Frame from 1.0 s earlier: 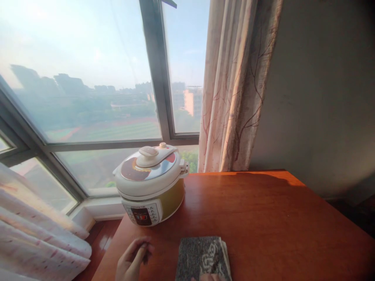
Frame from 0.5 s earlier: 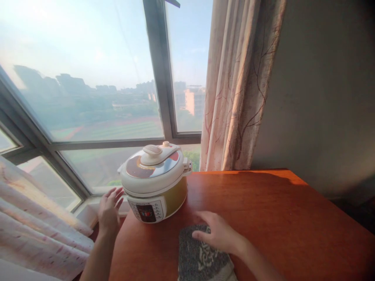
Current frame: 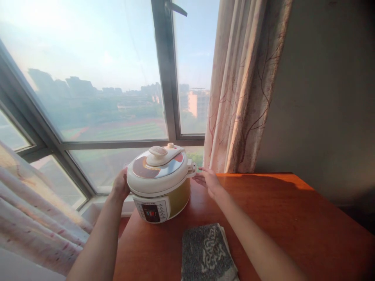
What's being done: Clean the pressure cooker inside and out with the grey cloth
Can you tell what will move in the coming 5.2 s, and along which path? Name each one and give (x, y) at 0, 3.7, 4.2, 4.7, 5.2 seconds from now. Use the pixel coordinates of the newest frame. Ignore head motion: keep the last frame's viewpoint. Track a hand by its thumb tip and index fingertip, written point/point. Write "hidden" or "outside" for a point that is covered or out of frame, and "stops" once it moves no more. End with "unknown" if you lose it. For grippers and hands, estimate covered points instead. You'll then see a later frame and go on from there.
grey patterned cloth: (207, 254) hidden (257, 169) (210, 161) (208, 159)
left hand: (135, 168)/(140, 164) (171, 173)/(170, 167) (172, 174)/(171, 166) (173, 174)/(172, 166) (175, 172)/(174, 165)

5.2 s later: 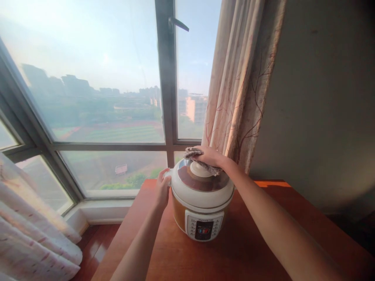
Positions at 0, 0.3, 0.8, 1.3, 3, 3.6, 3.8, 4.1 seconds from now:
grey patterned cloth: (205, 165) (204, 164) (222, 177) (223, 179) (224, 188) (220, 160) (217, 159) (222, 164)

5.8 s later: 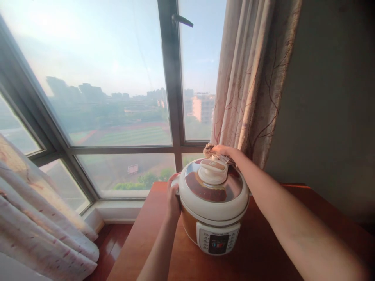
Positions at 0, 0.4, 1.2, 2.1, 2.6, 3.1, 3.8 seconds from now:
grey patterned cloth: (214, 153) (200, 157) (223, 163) (231, 162) (212, 157) (220, 168) (237, 189)
right hand: (206, 149)/(207, 149) (201, 158)/(200, 158) (221, 160)/(215, 158) (220, 155)/(217, 155) (205, 154)/(204, 154) unknown

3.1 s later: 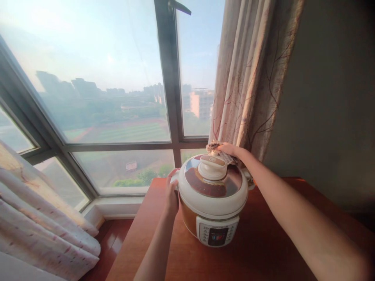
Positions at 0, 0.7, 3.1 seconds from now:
grey patterned cloth: (220, 164) (236, 185) (223, 160)

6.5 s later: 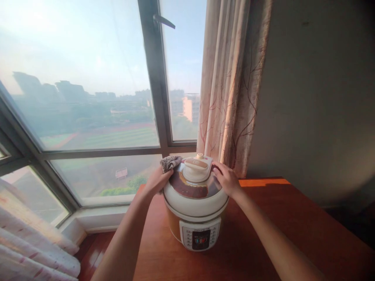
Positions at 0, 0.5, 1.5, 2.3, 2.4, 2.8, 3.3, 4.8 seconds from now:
grey patterned cloth: (170, 165) (173, 179) (187, 156) (208, 152) (207, 151) (205, 150) (185, 155) hidden
left hand: (173, 170)/(175, 166) (176, 188)/(181, 174) (189, 164)/(193, 162) (207, 151)/(209, 153) (207, 152)/(208, 153) (201, 152)/(201, 154) (186, 162)/(187, 161) unknown

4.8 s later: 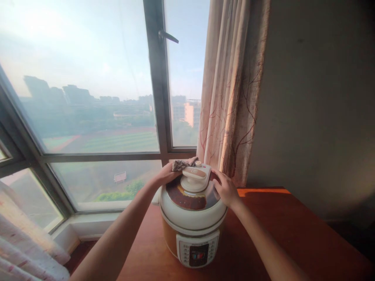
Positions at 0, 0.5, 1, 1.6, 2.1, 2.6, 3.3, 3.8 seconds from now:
grey patterned cloth: hidden (172, 184) (168, 201) (168, 183) (180, 161) (200, 156) (204, 157) (191, 156)

